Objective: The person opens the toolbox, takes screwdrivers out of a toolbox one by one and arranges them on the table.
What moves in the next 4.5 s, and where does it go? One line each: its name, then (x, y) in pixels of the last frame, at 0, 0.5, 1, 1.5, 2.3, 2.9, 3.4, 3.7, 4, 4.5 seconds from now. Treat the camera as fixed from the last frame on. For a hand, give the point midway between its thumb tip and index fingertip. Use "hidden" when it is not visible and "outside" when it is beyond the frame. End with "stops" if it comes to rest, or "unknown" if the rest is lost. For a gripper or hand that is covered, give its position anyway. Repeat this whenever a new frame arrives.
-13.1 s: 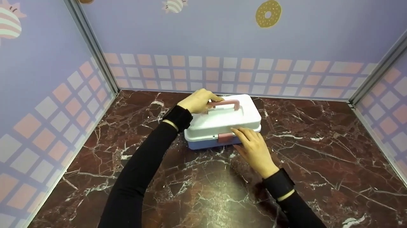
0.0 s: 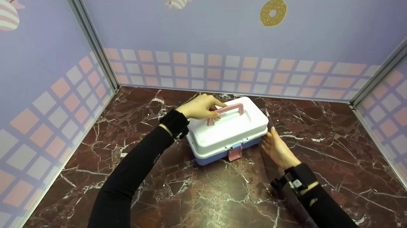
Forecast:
blue toolbox with white lid and pink handle: (227, 130) (223, 135) (220, 140) (221, 147) (221, 148) (219, 145) (218, 143) (216, 142) (216, 142) (211, 141)
left hand: (221, 109) (218, 113) (218, 120) (220, 130) (220, 127) (210, 121) (200, 119) (196, 118) (193, 117) (177, 117)
right hand: (266, 127) (260, 118) (248, 112) (240, 111) (243, 141) (239, 141) stops

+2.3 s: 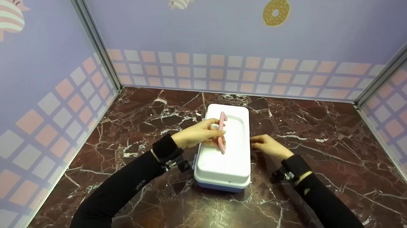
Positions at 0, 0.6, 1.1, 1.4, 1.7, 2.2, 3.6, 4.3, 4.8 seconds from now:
blue toolbox with white lid and pink handle: (224, 148) (222, 145) (220, 143) (219, 142) (219, 142) (214, 141) (199, 143) stops
left hand: (223, 127) (212, 121) (202, 118) (199, 118) (196, 117) (180, 117) (155, 129) (155, 132) unknown

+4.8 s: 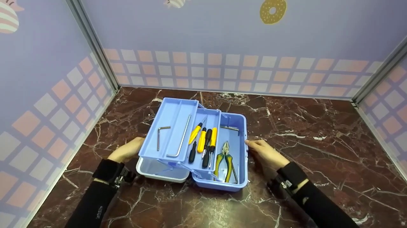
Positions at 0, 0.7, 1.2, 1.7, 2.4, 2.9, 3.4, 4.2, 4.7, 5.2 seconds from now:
right hand: (239, 142) (240, 144) (242, 144) (242, 144) (245, 136) (243, 130) (224, 126) (206, 132) stops

